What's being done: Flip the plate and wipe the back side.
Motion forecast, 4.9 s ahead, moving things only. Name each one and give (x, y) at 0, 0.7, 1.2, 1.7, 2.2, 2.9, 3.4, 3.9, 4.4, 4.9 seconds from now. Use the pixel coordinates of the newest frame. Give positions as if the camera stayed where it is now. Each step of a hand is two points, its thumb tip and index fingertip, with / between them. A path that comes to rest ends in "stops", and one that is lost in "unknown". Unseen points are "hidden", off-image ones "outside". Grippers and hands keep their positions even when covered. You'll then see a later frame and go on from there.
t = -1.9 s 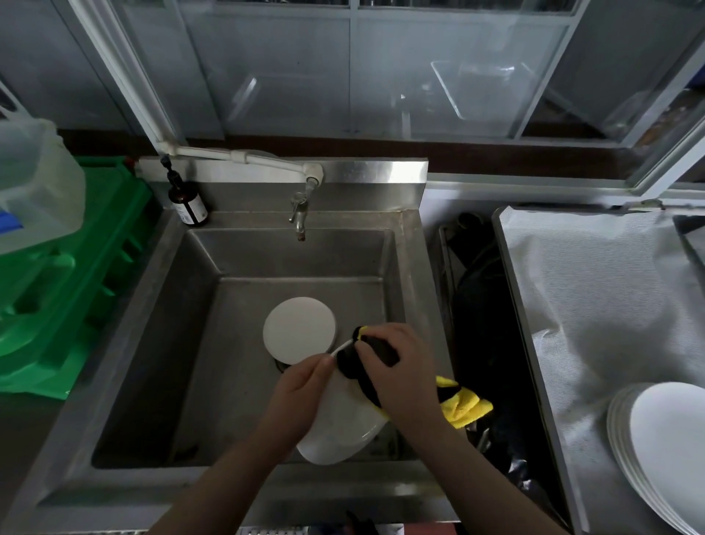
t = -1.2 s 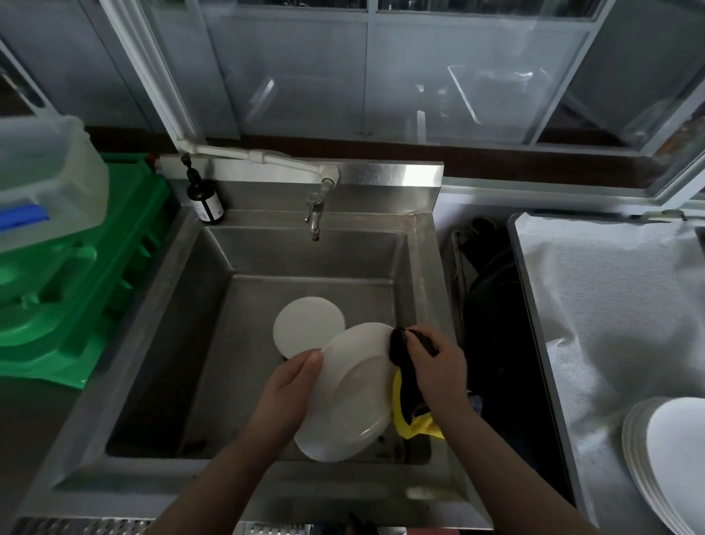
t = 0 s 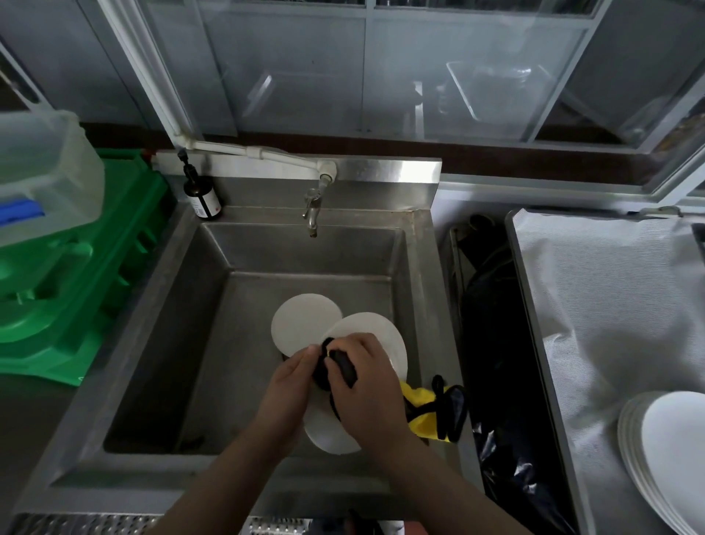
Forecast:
white round plate: (358, 375) (350, 380) (350, 382) (360, 377) (356, 374) (352, 362) (355, 365) (349, 369) (354, 372) (353, 374)
yellow and dark grey cloth: (419, 406) (386, 392) (407, 403) (403, 401) (376, 401) (409, 411) (415, 408) (385, 407) (402, 402) (416, 399)
left hand: (312, 349)/(336, 352) (302, 346)/(328, 344) (302, 347)/(322, 343) (309, 352)/(334, 345) (316, 351)/(340, 344) (307, 345)/(332, 344) (305, 347)/(331, 343) (296, 348)/(323, 339) (299, 348)/(325, 339) (292, 348)/(321, 335)
right hand: (330, 357)/(329, 350) (383, 335)/(383, 328) (418, 351)/(416, 352) (415, 349)/(413, 349) (375, 349)/(376, 346) (315, 385)/(311, 375) (337, 368)/(337, 361) (377, 365)/(378, 358) (403, 352)/(402, 346) (425, 343)/(424, 343)

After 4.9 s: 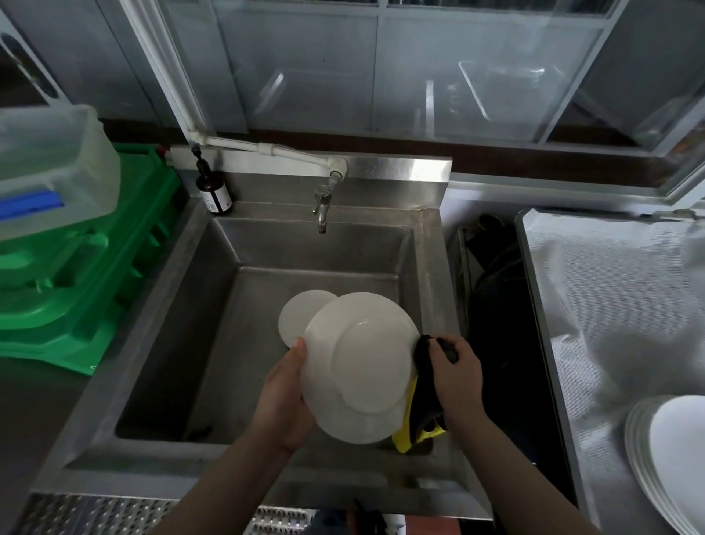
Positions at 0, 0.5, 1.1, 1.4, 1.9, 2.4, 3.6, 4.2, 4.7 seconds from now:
white round plate: (360, 367) (355, 364) (354, 356) (351, 356) (350, 354) (347, 362) (336, 345) (335, 351) (342, 350)
yellow and dark grey cloth: (422, 395) (397, 401) (420, 402) (419, 404) (420, 401) (383, 398) (360, 396) (348, 415) (410, 409)
left hand: (301, 340)/(329, 328) (300, 338)/(330, 332) (298, 335)/(327, 334) (297, 335)/(322, 335) (295, 335)/(318, 334) (298, 339)/(321, 335) (275, 336)/(306, 331) (274, 344)/(303, 335) (278, 344)/(311, 331)
right hand: (431, 340)/(431, 340) (392, 358)/(393, 350) (347, 368)/(347, 360) (333, 387)/(332, 385) (343, 368)/(341, 365) (377, 368)/(374, 363) (356, 364)/(355, 360) (340, 412)/(339, 402) (409, 363)/(408, 357)

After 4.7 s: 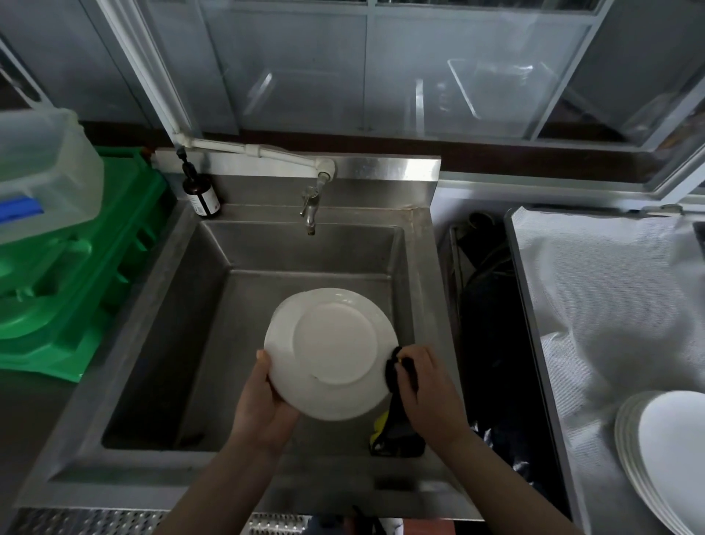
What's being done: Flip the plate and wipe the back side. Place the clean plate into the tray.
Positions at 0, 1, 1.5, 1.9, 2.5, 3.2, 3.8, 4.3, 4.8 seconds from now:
white round plate: (331, 354) (351, 358) (365, 365) (371, 369) (378, 366) (382, 382) (377, 407) (386, 446) outside
yellow and dark grey cloth: (397, 414) (478, 416) stops
left hand: (265, 349)/(298, 335) (283, 345)/(313, 333) (300, 348)/(326, 336) (305, 351)/(327, 340) (314, 352)/(338, 347) (311, 369)/(331, 361) (316, 383)/(333, 360) (305, 439)/(328, 426) (338, 531)/(341, 485)
right hand: (398, 365)/(397, 360) (481, 374)/(478, 366) (454, 359)/(449, 352) (434, 342)/(419, 348) (448, 344)/(442, 358) (444, 338)/(430, 333) (437, 366)/(422, 362) (449, 418)/(432, 400) (507, 528)/(489, 518)

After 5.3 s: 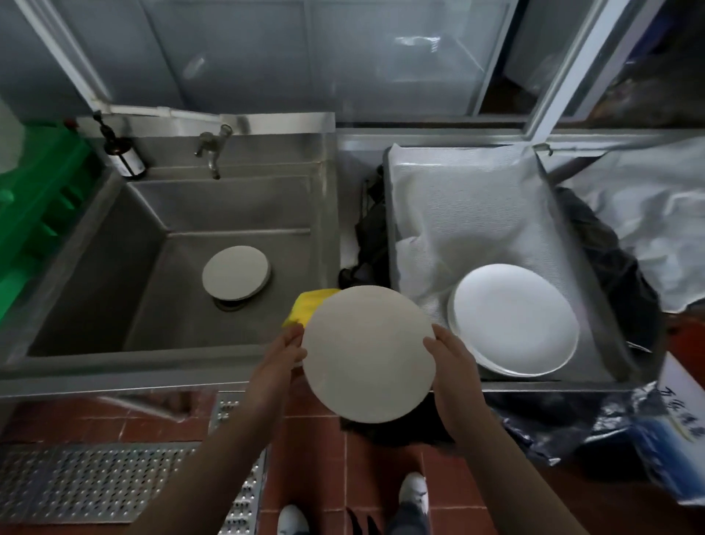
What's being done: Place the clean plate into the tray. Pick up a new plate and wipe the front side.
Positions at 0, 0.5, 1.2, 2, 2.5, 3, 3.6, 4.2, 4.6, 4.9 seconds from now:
white round plate: (369, 353) (465, 329) (500, 325) (496, 328) (510, 327) stops
left hand: (306, 352)/(311, 327) (439, 336)/(439, 308) (494, 324)/(495, 303) (480, 324)/(459, 293) (395, 306)/(411, 292) (252, 312)/(268, 305) (190, 290)/(202, 283) (197, 273)/(202, 272) (197, 271)/(196, 274) (204, 284)/(203, 292)
right hand: (424, 343)/(414, 334) (540, 313)/(531, 304) (574, 306)/(559, 300) (563, 309)/(562, 295) (497, 295)/(494, 278) (357, 298)/(349, 293) (292, 276)/(283, 271) (263, 259)/(258, 257) (264, 262)/(261, 265) (264, 268)/(267, 269)

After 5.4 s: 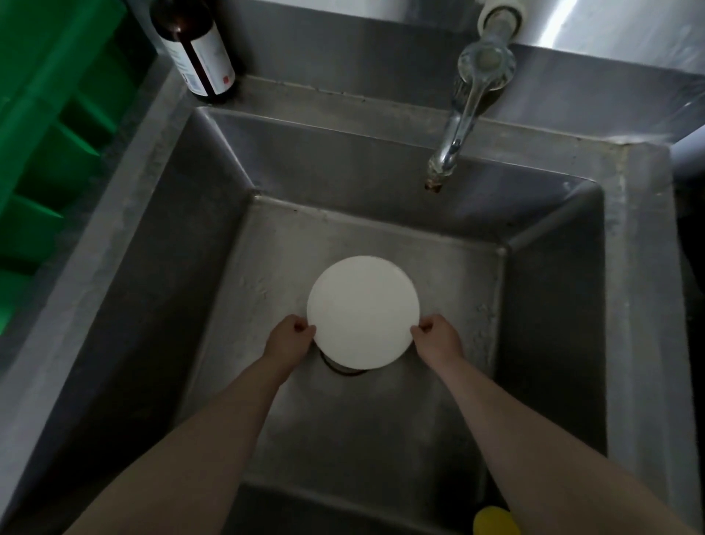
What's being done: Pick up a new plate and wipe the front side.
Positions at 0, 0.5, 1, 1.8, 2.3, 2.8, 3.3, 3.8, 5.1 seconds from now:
yellow and dark grey cloth: (496, 522) (496, 522) (496, 522) (496, 522) (496, 522) (496, 522) (496, 522) (558, 491) (629, 508)
white round plate: (363, 312) (363, 338) (362, 386) (378, 477) (417, 504) outside outside outside outside
left hand: (313, 327)/(308, 332) (309, 352)/(308, 357) (298, 403)/(305, 411) (281, 479)/(293, 489) (301, 499)/(303, 509) outside outside outside outside
right hand: (416, 329)/(417, 328) (419, 352)/(420, 351) (427, 388)/(422, 400) (477, 504)/(464, 500) outside/(521, 529) outside outside outside outside

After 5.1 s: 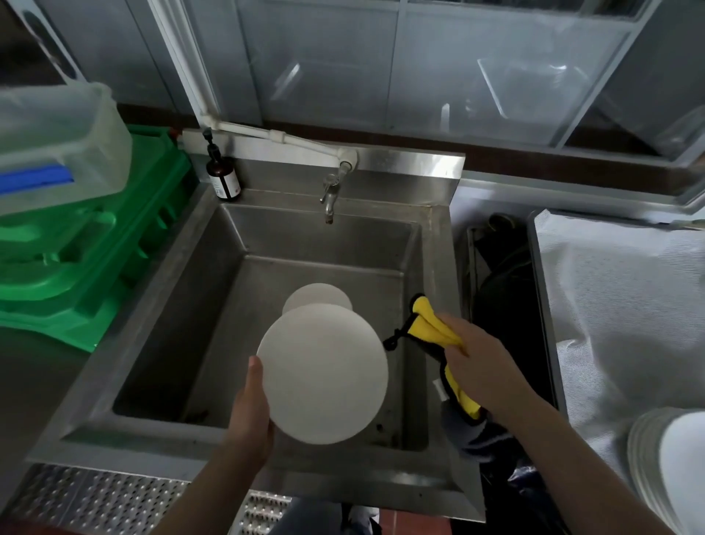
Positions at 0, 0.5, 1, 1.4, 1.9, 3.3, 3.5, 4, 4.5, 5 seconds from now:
yellow and dark grey cloth: (449, 370) (424, 388) (423, 393) (425, 387) (419, 382) (411, 351) (389, 336) (409, 343) (380, 358) (381, 354)
white round plate: (322, 373) (344, 378) (357, 383) (358, 383) (359, 385) (382, 414) (380, 406) (375, 392) stops
left hand: (256, 357)/(283, 356) (278, 354)/(305, 357) (294, 352)/(303, 366) (291, 352)/(317, 360) (296, 352)/(321, 369) (331, 360)/(333, 399) (328, 361)/(333, 401) (319, 358)/(328, 399) (346, 355)/(334, 392) (338, 351)/(336, 393)
right hand: (448, 340)/(431, 306) (433, 343)/(418, 352) (407, 357)/(438, 365) (419, 363)/(429, 335) (421, 365)/(426, 337) (368, 337)/(369, 317) (387, 335)/(394, 318) (415, 340)/(420, 336) (355, 355)/(358, 341) (373, 352)/(375, 335)

